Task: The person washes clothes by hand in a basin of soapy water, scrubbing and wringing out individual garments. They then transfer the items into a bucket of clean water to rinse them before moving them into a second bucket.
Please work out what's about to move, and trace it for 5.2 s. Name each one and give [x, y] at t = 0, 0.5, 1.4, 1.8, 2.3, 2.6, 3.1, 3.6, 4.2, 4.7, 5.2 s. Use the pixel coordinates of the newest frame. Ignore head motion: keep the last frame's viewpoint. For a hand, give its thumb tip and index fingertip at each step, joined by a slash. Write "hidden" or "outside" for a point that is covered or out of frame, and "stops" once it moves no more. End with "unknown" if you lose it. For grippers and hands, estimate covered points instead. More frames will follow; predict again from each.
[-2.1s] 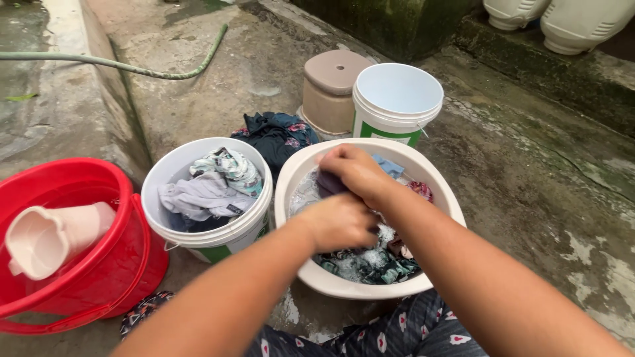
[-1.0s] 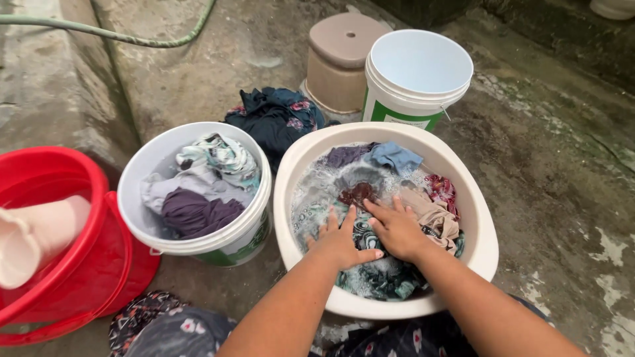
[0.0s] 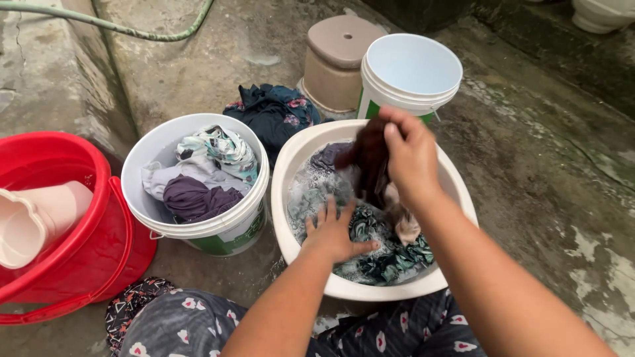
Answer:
brown garment: [370, 157] [359, 195] [351, 186] [354, 183] [368, 212] [357, 203] [333, 204] [340, 198] [351, 190] [343, 196] [336, 201]
left hand: [375, 246]/[348, 197] [334, 208]/[321, 181] [337, 211]/[330, 198] [341, 173]/[335, 181] [328, 215]/[354, 192] [321, 201]/[329, 183] [318, 222]/[320, 185] [316, 215]/[316, 202] [322, 197]/[330, 159] [333, 206]/[330, 199] [328, 199]/[323, 196]
right hand: [388, 128]/[380, 115] [385, 203]/[391, 186] [357, 209]/[361, 199] [380, 182]/[376, 183] [397, 183]/[388, 181] [399, 215]/[375, 169] [354, 213]/[340, 192] [339, 212]/[346, 218] [375, 192]/[373, 171] [348, 211]/[346, 201] [346, 203]/[348, 202]

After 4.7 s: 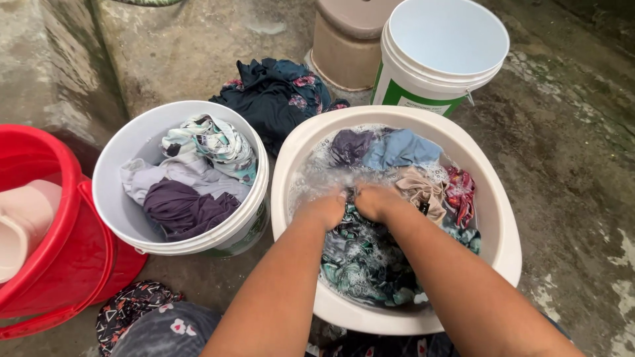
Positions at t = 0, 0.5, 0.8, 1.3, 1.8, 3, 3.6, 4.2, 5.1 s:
brown garment: [355, 185] [347, 188] [342, 179] [358, 200] [374, 219] hidden hidden [213, 166] [213, 166]
red patterned garment: [459, 194] [459, 194] [459, 194] [459, 194] [459, 194] [459, 194] [452, 209] [393, 196] [317, 176]
left hand: [342, 193]/[339, 183] [337, 185]/[331, 181] [314, 147]/[338, 150] [333, 168]/[360, 175] [391, 160]/[367, 180] [416, 266]/[413, 268] [272, 160]/[284, 153] [378, 221]/[355, 161] [337, 199]/[330, 182]
right hand: [359, 196]/[357, 185] [357, 191]/[360, 189] [349, 158]/[349, 158] [381, 167]/[365, 165] [401, 165]/[375, 166] [337, 166]/[319, 171] [427, 171]/[428, 149] [397, 138]/[392, 143] [356, 190]/[354, 174]

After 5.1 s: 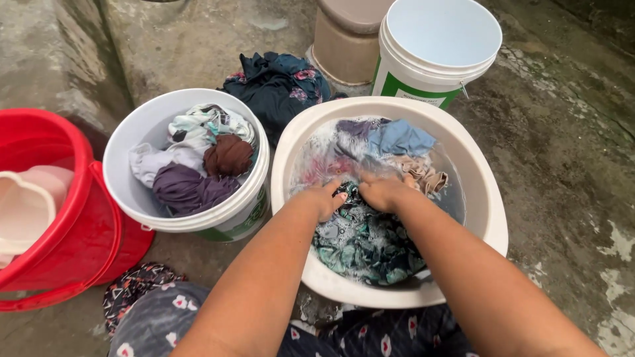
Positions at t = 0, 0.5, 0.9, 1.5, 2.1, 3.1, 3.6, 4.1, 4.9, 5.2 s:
red patterned garment: [325, 171] [349, 182] [396, 178] [361, 169] [355, 159] [376, 172] [373, 179] [353, 196] [363, 202] [360, 209]
left hand: [344, 194]/[337, 178] [353, 207]/[331, 168] [355, 182]/[334, 160] [352, 221]/[332, 170] [342, 222]/[328, 183] [358, 215]/[331, 182] [356, 207]/[339, 188] [329, 169]/[349, 174] [338, 163]/[360, 176] [333, 162]/[362, 182]
right hand: [363, 185]/[360, 170] [371, 192]/[370, 179] [428, 155]/[426, 138] [361, 184]/[361, 174] [347, 172]/[356, 172] [342, 187]/[350, 185] [363, 206]/[377, 187] [353, 202]/[354, 193] [380, 178]/[381, 177] [381, 181]/[374, 188]

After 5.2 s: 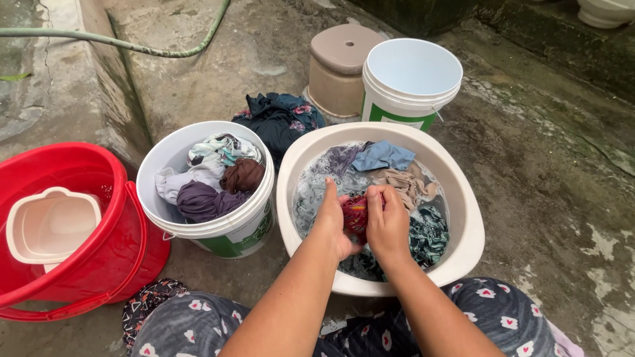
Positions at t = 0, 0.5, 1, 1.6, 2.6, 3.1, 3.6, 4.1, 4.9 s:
red patterned garment: [356, 214] [320, 196] [282, 178] [211, 175] stops
gray-purple garment: [344, 158] [344, 158] [344, 158] [344, 158] [359, 155] [349, 176] [351, 188] [435, 161] [435, 161]
cream plastic wash basin: [379, 209] [379, 209] [379, 209] [379, 209] [379, 209] [379, 209] [379, 209] [379, 209] [399, 205]
left hand: [331, 177]/[357, 194] [389, 175]/[378, 179] [270, 132]/[266, 153] [368, 224]/[357, 183] [355, 240]/[345, 196] [353, 243]/[334, 204] [364, 244]/[335, 230] [343, 232]/[340, 210] [327, 235]/[290, 204]
right hand: [372, 189]/[367, 197] [350, 177]/[335, 191] [350, 187]/[345, 188] [371, 217]/[381, 189] [349, 183]/[344, 150] [354, 209]/[353, 196] [350, 209]/[357, 202] [405, 219]/[402, 208] [474, 209]/[461, 182]

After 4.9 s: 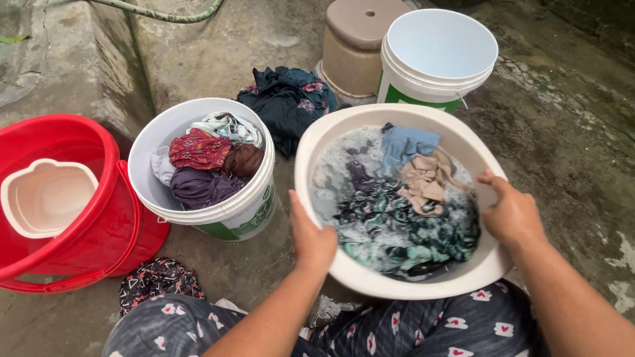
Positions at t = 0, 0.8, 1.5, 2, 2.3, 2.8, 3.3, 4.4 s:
red patterned garment: [199, 151] [199, 151] [199, 151] [199, 151] [199, 151] [199, 151] [199, 151] [349, 209]
cream plastic wash basin: [405, 201] [519, 186] stops
white bucket with green label: [202, 168] [202, 168] [202, 168] [203, 172] [217, 178] [296, 210] [345, 231] [351, 230]
white bucket with green label: [438, 60] [438, 60] [444, 64] [380, 84] stops
left hand: [325, 226]/[287, 191] [454, 216]/[401, 176] [279, 190]/[240, 150] [277, 178]/[271, 173] [281, 188]/[276, 194] [341, 255]/[338, 252] [387, 288]/[375, 255] [331, 245]/[337, 197]
right hand: [491, 211]/[480, 178] [556, 196]/[559, 166] [421, 91]/[445, 59] [396, 92]/[388, 91] [302, 150]/[316, 147] [362, 217]/[373, 182] [417, 247]/[428, 203] [371, 215]/[373, 204]

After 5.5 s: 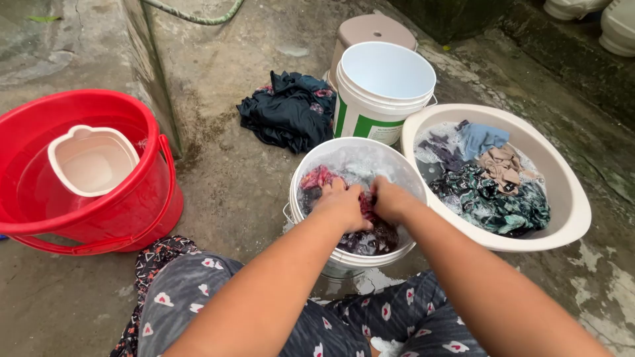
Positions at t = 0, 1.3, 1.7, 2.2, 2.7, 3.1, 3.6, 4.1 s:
red patterned garment: [337, 188] [353, 181] [356, 174] [342, 186] [375, 171] [358, 178] [339, 188] [362, 173]
left hand: [368, 220]/[358, 183] [330, 160]/[328, 157] [339, 194]/[342, 161] [333, 213]/[326, 183] [337, 180]/[352, 156] [339, 202]/[343, 165] [335, 210]/[344, 183] [333, 168]/[345, 152]
right hand: [374, 206]/[374, 190] [383, 180]/[377, 177] [385, 178]/[381, 156] [368, 212]/[359, 197] [412, 159]/[413, 148] [371, 195]/[364, 171] [361, 212]/[357, 204] [391, 170]/[391, 150]

